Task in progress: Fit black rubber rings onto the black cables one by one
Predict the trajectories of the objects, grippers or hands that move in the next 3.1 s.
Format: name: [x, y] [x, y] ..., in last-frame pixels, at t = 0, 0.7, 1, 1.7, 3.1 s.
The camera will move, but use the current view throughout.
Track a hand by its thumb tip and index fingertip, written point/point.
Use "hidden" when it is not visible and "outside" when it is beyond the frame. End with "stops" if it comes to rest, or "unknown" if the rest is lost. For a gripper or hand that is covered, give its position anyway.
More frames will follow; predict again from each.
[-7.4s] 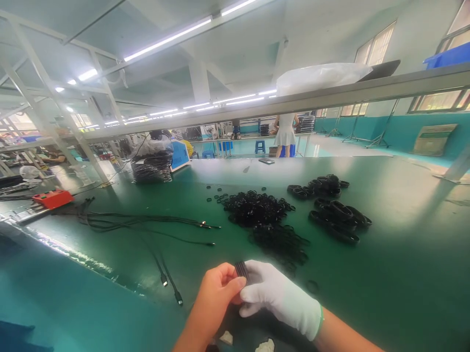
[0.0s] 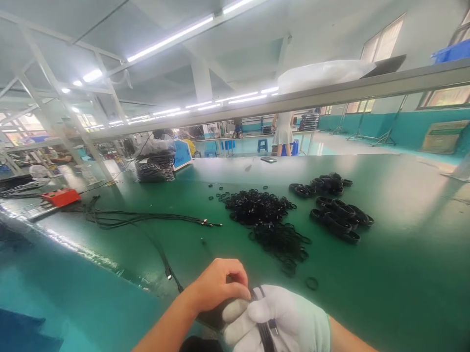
black cable: [264, 323] [263, 295] [263, 322] [266, 315] [268, 310]
left hand: [248, 286]/[243, 291] [253, 303]/[247, 305] [254, 309]/[247, 303] [253, 284]/[250, 282] [258, 293]/[255, 289]
right hand: [260, 317]/[254, 313] [254, 278]/[242, 269] [259, 316]/[233, 313] [262, 300]/[242, 308] [262, 298]/[249, 321]

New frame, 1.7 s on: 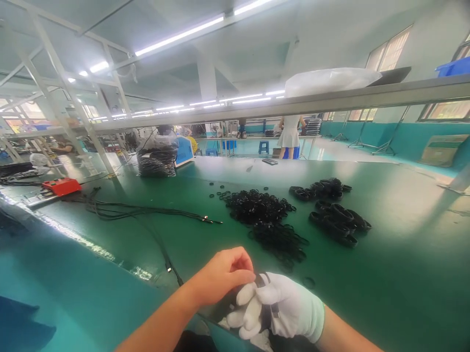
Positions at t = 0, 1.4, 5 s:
black cable: [264, 308] [266, 303] [259, 272]
left hand: [253, 278]/[250, 276] [256, 287]/[254, 283] unknown
right hand: [261, 293]/[241, 300] [262, 291]/[248, 312] [252, 248]/[233, 241]

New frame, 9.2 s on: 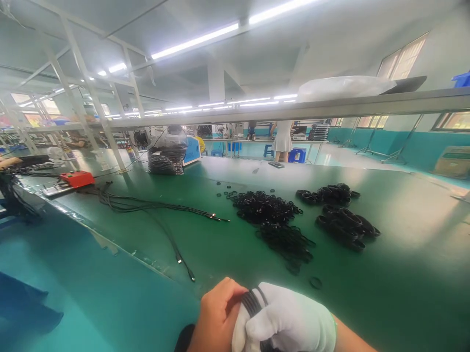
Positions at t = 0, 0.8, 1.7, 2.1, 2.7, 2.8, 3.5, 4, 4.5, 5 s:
black cable: [256, 313] [251, 306] [262, 281] [261, 289] [265, 288] [271, 281] [282, 251] [276, 263] [279, 272] [261, 279]
black rubber ring: hidden hidden hidden hidden hidden hidden [257, 247] [262, 279] [266, 292] [265, 294]
left hand: [246, 298]/[251, 308] [250, 281]/[259, 297] [251, 272]/[255, 255] [245, 274]/[258, 260] [250, 272]/[263, 257] [246, 257]/[252, 247] [256, 242]/[255, 246] [259, 271]/[256, 270] [254, 304]/[255, 301] [265, 309]/[272, 268]
right hand: [257, 343]/[242, 348] [285, 249]/[260, 271] [258, 296]/[245, 291] [255, 300]/[247, 308] [259, 293]/[245, 297] [263, 288]/[249, 282] [264, 246]/[268, 242] [263, 254]/[262, 255] [268, 285]/[268, 282] [257, 304]/[243, 286]

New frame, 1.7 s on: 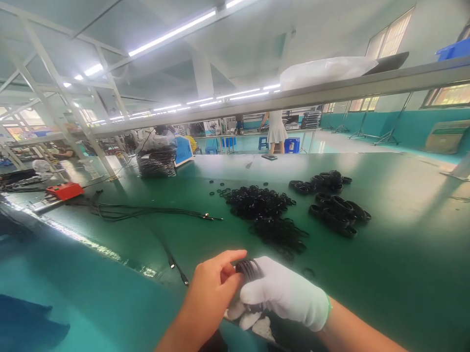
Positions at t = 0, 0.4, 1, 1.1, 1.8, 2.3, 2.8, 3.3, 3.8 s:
black cable: [250, 282] [250, 289] [256, 287] [260, 280] [273, 247] [267, 260] [267, 270] [252, 277] [258, 267]
black rubber ring: hidden hidden hidden hidden [249, 245] [253, 278] [255, 292] [255, 293] [246, 270]
left hand: [239, 273]/[245, 254] [234, 275]/[248, 259] [240, 272]/[253, 255] [235, 257]/[243, 245] [247, 239]/[246, 244] [250, 269]/[247, 268] [244, 305]/[245, 301] [254, 309]/[262, 266] [238, 261]/[241, 278]
right hand: [242, 300]/[231, 295] [239, 305]/[234, 312] [246, 295]/[234, 299] [251, 289]/[239, 283] [253, 244]/[258, 239] [253, 253]/[253, 253] [255, 286]/[257, 281] [247, 305]/[235, 286] [259, 290]/[242, 264]

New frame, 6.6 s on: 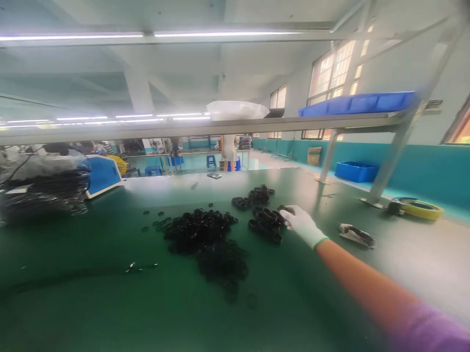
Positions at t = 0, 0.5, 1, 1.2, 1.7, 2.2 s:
black cable: [283, 213] [269, 210] hidden hidden hidden hidden
black cable: hidden hidden [218, 338] outside [236, 268] [207, 351]
right hand: [282, 210]/[283, 209] [273, 198]/[276, 197] outside outside [231, 246]/[220, 243] [202, 326]/[171, 344]

